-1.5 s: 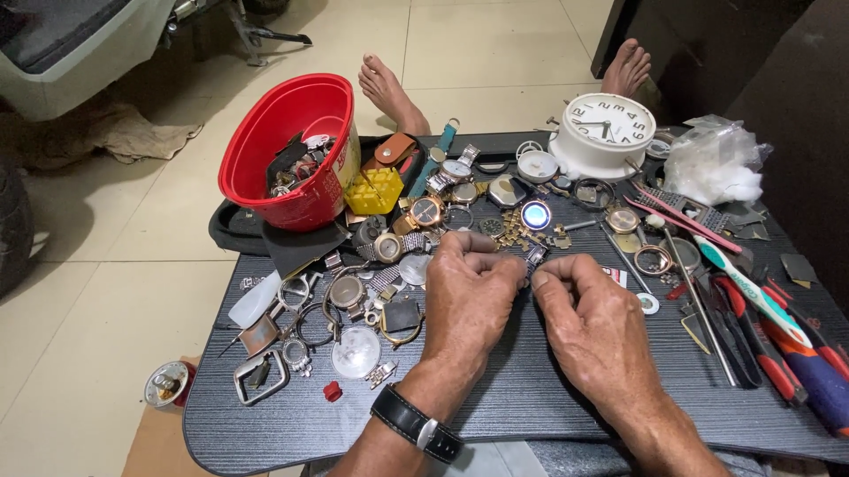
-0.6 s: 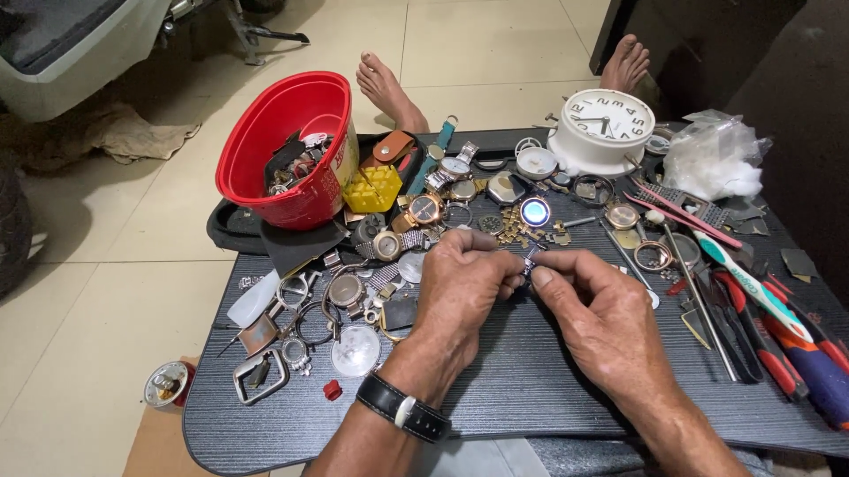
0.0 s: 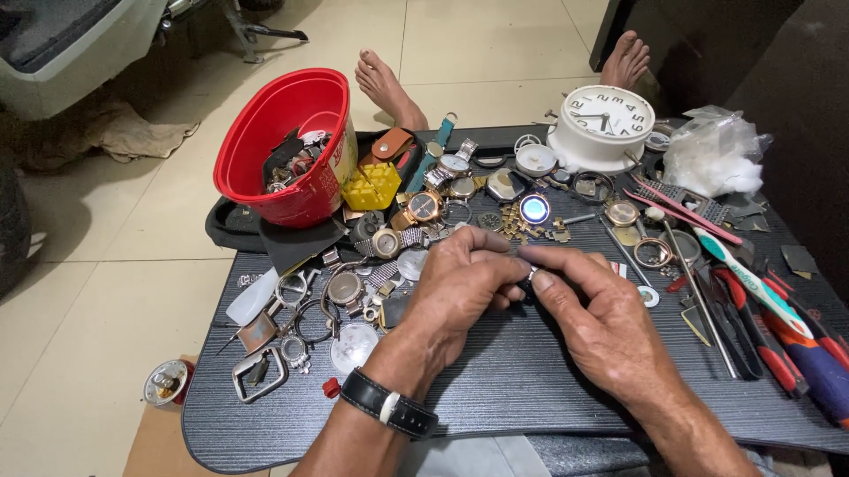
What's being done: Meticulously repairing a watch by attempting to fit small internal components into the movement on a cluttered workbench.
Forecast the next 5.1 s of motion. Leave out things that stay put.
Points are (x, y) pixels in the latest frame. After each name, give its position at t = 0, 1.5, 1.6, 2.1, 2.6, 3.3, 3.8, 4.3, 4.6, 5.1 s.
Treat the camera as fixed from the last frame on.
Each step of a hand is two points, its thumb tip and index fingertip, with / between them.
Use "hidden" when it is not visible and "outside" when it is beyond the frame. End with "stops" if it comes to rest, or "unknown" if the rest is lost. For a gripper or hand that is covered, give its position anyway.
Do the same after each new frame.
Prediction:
dark blue metal-link wristwatch: (528, 274) (523, 269) (523, 265) (531, 270) (538, 285) (545, 294) (530, 283) stops
small long-handled metal hammer: (695, 291) (695, 291) (695, 291) (695, 291) (695, 291) (695, 291) (695, 291) (695, 291) (695, 291) (681, 282)
left hand: (520, 271)/(513, 251) (527, 282)/(526, 266) (519, 278)/(524, 265) (514, 268)/(518, 269) (527, 271)/(522, 274) (533, 277)/(521, 288) (516, 285)/(512, 281) (516, 278)/(513, 273) stops
right hand: (538, 283)/(521, 255) (544, 281)/(538, 265) (541, 279)/(532, 264) (538, 292)/(534, 257) (544, 277)/(539, 261) (549, 278)/(553, 265) (546, 286)/(551, 267) (564, 275)/(574, 271) (664, 248)/(672, 245) (673, 273)/(698, 288)

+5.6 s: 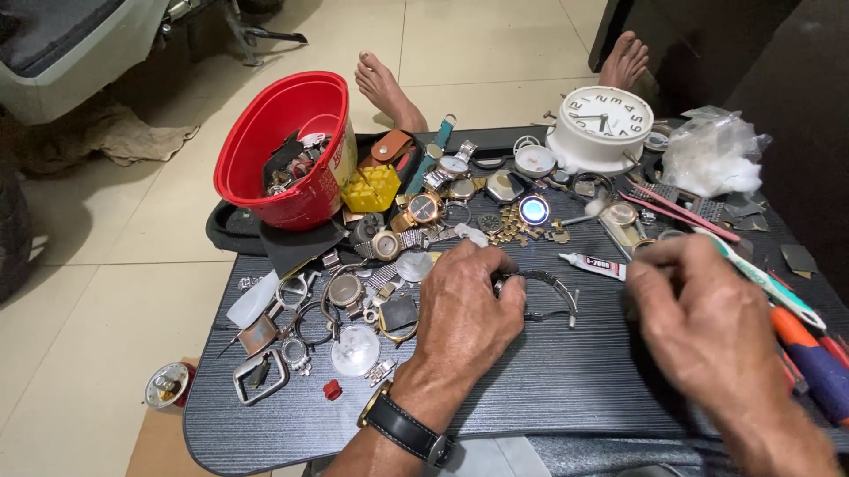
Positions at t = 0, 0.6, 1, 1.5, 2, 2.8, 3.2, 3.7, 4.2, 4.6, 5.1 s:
dark blue metal-link wristwatch: (533, 281) (532, 283) (533, 283) (535, 284) (533, 283) (526, 276) (457, 240) (423, 232) (429, 238) (430, 245) (432, 253)
small long-handled metal hammer: (624, 249) (580, 275) (575, 274) (569, 283) (569, 280) (635, 228) (700, 177) (684, 212) (725, 229) stops
left hand: (513, 284)/(511, 276) (513, 284)/(510, 280) (514, 283)/(511, 281) (513, 284)/(510, 283) (517, 283)/(509, 282) (514, 258)/(501, 259) (487, 226)/(477, 228) (430, 216)/(425, 216) (437, 227)/(434, 220) (489, 218)/(476, 217) (490, 220)/(481, 211)
right hand: (641, 274)/(647, 269) (597, 303)/(593, 286) (594, 305)/(590, 291) (583, 308)/(584, 301) (585, 306)/(581, 295) (655, 253)/(659, 236) (731, 202)/(728, 182) (686, 226)/(688, 203) (582, 305)/(595, 316) (581, 308)/(598, 326) (583, 303)/(593, 320)

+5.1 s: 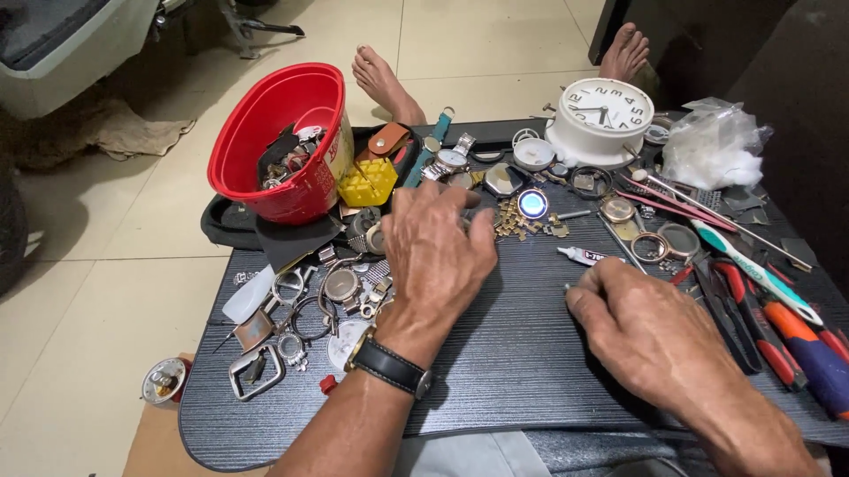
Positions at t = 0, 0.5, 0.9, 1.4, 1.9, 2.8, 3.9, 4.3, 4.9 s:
dark blue metal-link wristwatch: (428, 247) (430, 256) (432, 251) (435, 245) (472, 320) (546, 265) (512, 258) (518, 267) (513, 266)
short metal pin punch: (566, 288) hidden hidden hidden hidden hidden (541, 264) hidden hidden
left hand: (486, 214)/(477, 205) (516, 246)/(521, 252) (459, 249)/(455, 236) (435, 252)/(413, 264) (438, 246)/(437, 270) (500, 269)/(508, 222) (486, 249)/(504, 222) (512, 259)/(486, 216) (504, 266)/(485, 219)
right hand: (579, 297)/(589, 314) (593, 285)/(591, 264) (585, 292)/(587, 272) (586, 289)/(586, 269) (583, 292)/(588, 246) (540, 268)/(542, 268) (534, 293)/(538, 267) (546, 280)/(545, 272) (541, 282)/(541, 282)

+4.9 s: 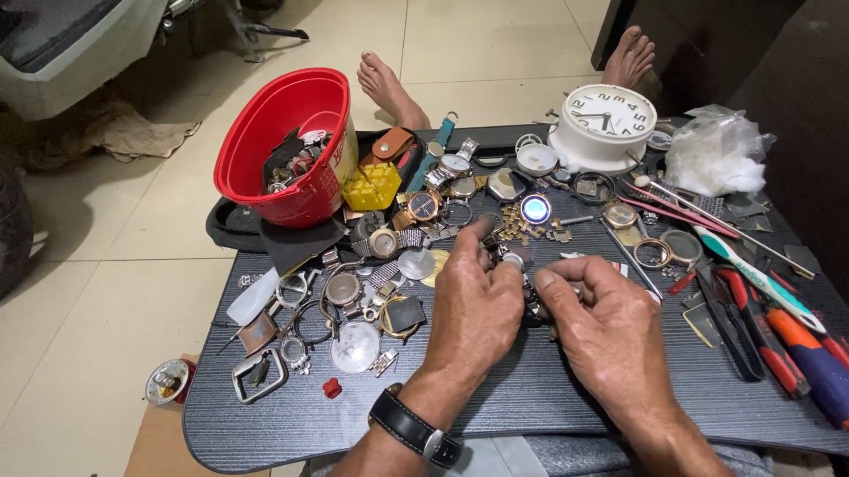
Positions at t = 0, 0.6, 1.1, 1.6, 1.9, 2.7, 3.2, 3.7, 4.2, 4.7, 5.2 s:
left hand: (507, 269)/(488, 221) (503, 268)/(489, 220) (504, 271)/(492, 221) (503, 271)/(493, 220) (510, 270)/(499, 221) (509, 266)/(504, 217) (508, 261)/(498, 215) (508, 265)/(498, 218) (510, 267)/(502, 221) (514, 272)/(514, 226) (515, 273)/(513, 223)

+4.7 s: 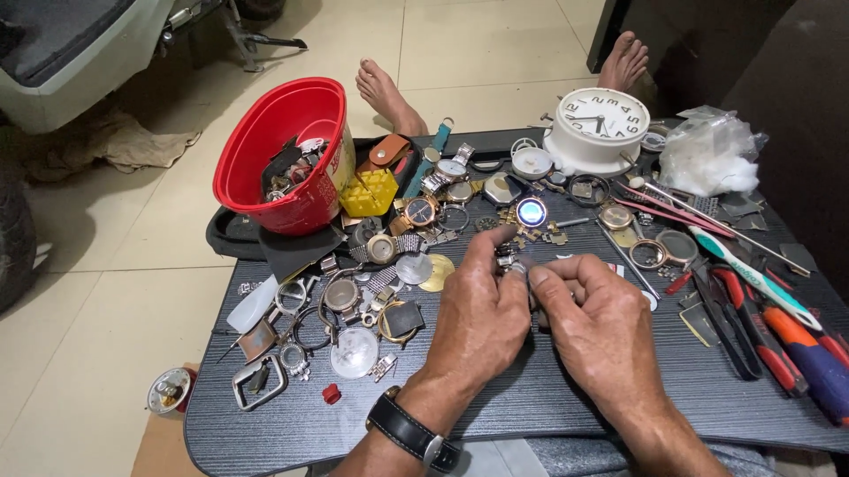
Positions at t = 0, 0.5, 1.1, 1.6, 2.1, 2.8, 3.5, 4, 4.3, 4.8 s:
dark blue metal-link wristwatch: (515, 269) (514, 267) (512, 266) (514, 268) (513, 268) (512, 267) (491, 263) (537, 289) (548, 307) (534, 285)
left hand: (512, 275)/(511, 230) (512, 276)/(511, 226) (508, 267)/(498, 222) (509, 272)/(503, 226) (510, 272)/(502, 225) (509, 270)/(503, 225) (495, 248)/(479, 238) (535, 277)/(529, 279) (542, 315)/(540, 307) (529, 298)/(521, 316)
right hand: (541, 280)/(539, 288) (540, 283)/(540, 286) (537, 285)/(538, 293) (540, 283)/(539, 290) (539, 285)/(539, 293) (539, 284)/(538, 289) (527, 290)/(546, 255) (548, 279)/(555, 262) (558, 298)/(560, 252) (573, 264)/(579, 232)

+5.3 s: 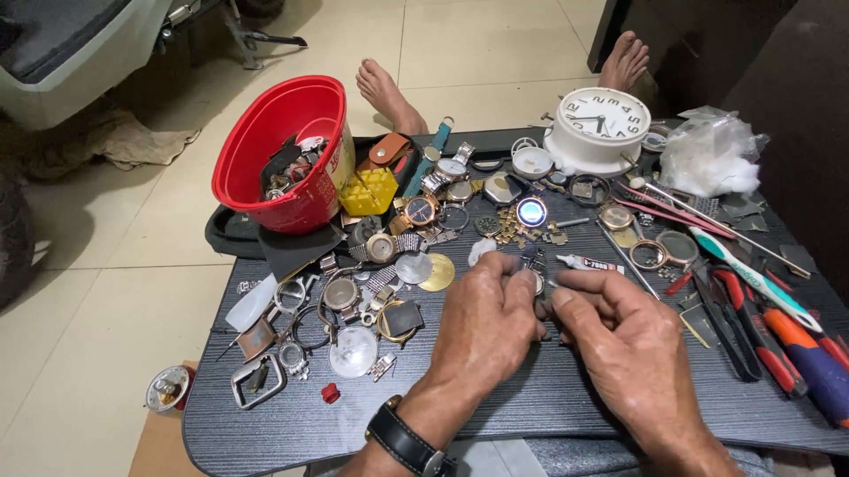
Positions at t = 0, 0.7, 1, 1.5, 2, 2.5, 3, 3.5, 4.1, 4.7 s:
right hand: (561, 307)/(557, 287) (559, 303)/(554, 303) (558, 299)/(554, 303) (554, 306)/(550, 310) (560, 298)/(555, 302) stops

